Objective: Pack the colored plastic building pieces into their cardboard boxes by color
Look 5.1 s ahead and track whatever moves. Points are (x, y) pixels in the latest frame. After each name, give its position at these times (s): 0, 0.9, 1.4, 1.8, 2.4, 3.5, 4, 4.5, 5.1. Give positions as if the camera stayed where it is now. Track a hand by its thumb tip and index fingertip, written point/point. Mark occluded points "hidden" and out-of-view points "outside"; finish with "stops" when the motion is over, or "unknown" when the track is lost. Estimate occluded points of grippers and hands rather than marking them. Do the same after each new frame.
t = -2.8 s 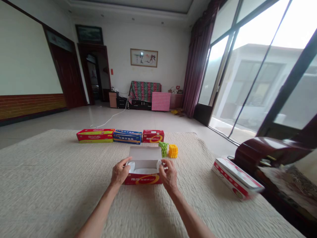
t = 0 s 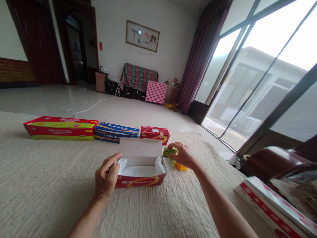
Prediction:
green round-hole building piece: (170, 152) (171, 151) (183, 165) (167, 192) (166, 195) (173, 198) (129, 170) (125, 172) (125, 172)
green triangular building piece: hidden hidden hidden (172, 196) (178, 189) (170, 182) stops
right hand: (171, 154)/(167, 149) (171, 153)/(168, 147) (185, 168)/(184, 165) (170, 200)/(169, 194) (174, 187)/(175, 186) (181, 211)/(174, 203) (134, 177)/(133, 173) (134, 174)/(132, 171) (134, 171)/(133, 173)

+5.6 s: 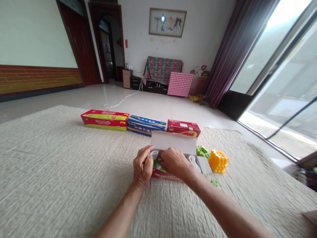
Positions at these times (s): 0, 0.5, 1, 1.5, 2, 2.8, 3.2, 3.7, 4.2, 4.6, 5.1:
open red cardboard box: (173, 162) (170, 163) (165, 163) (166, 163) (168, 163) (171, 163) stops
green round-hole building piece: hidden hidden (201, 151) (202, 150) (165, 163) (175, 170) (170, 164) stops
left hand: (149, 156)/(154, 148) (147, 152)/(150, 146) (144, 152)/(146, 145) (144, 152)/(147, 146) (145, 153)/(149, 146) (148, 155)/(152, 147) stops
right hand: (165, 161)/(164, 162) (204, 138)/(200, 140) (198, 150)/(199, 143) (202, 146)/(202, 141) (167, 159)/(169, 160) (166, 171)/(175, 174) (170, 162)/(179, 164) (175, 160)/(178, 169) (174, 162)/(175, 169) (180, 170)/(176, 173) (178, 168)/(178, 170)

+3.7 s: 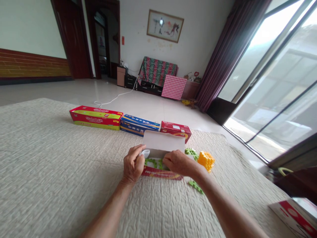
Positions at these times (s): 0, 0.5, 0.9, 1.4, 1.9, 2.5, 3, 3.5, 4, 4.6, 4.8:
green lattice building piece: hidden hidden hidden hidden hidden hidden (199, 157) (194, 153) (193, 152) (159, 159) (156, 157)
right hand: (167, 160)/(169, 169) (165, 163)/(167, 169) (171, 170)/(167, 173) (169, 167)/(169, 170) (166, 168)/(166, 171) (181, 156)/(174, 157) (218, 167)/(207, 162) (201, 160)/(190, 147) (198, 156)/(190, 147) (160, 165)/(156, 155) (157, 165)/(153, 153)

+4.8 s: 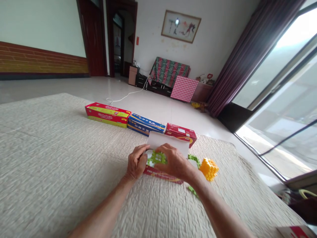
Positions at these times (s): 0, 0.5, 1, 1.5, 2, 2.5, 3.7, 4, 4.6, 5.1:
green square building piece: (194, 160) (194, 161) (195, 161) (196, 158) (174, 162) (171, 168) (171, 168) hidden hidden hidden
green lattice building piece: hidden hidden hidden hidden hidden (191, 158) (185, 155) (165, 160) (158, 163) (156, 162)
right hand: (158, 165)/(155, 154) (177, 156)/(173, 158) (202, 169)/(190, 157) (200, 162)/(194, 154) (179, 170)/(173, 160) (197, 157)/(191, 151) (185, 161)/(182, 152) (168, 166)/(163, 154) (171, 159)/(170, 162) (164, 161)/(165, 170)

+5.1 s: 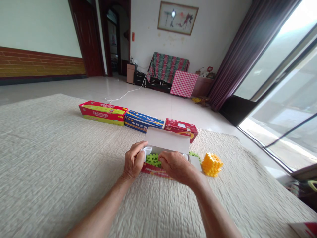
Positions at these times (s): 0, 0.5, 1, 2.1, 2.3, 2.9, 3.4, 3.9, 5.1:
green lattice building piece: (195, 156) (195, 156) (195, 156) (176, 159) (176, 160) (171, 164) (171, 164) (171, 164) hidden
green lattice building piece: hidden hidden hidden hidden hidden hidden (194, 157) (197, 158) (173, 162)
right hand: (163, 158)/(164, 168) (174, 152)/(168, 155) (200, 162)/(192, 153) (186, 167)/(176, 155) (185, 167)/(176, 155) (182, 160)/(179, 165) (208, 157)/(197, 148) (196, 163)/(190, 157) (182, 168)/(174, 157)

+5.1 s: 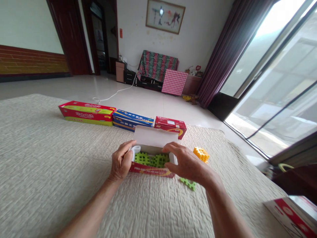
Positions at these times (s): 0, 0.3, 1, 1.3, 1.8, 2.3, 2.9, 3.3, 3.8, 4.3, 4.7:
green lattice building piece: hidden (181, 151) (187, 155) (188, 147) (147, 152) (143, 157) (142, 157) (137, 159) (139, 157) (145, 157) (145, 157)
right hand: (170, 164)/(162, 154) (181, 151)/(174, 146) (185, 159)/(181, 156) (189, 151)/(185, 145) (150, 158)/(144, 150) (151, 157)/(147, 156) (150, 153)/(149, 159) (140, 154)/(134, 158) (143, 157)/(134, 157) (198, 154)/(188, 147) (189, 163)/(181, 156)

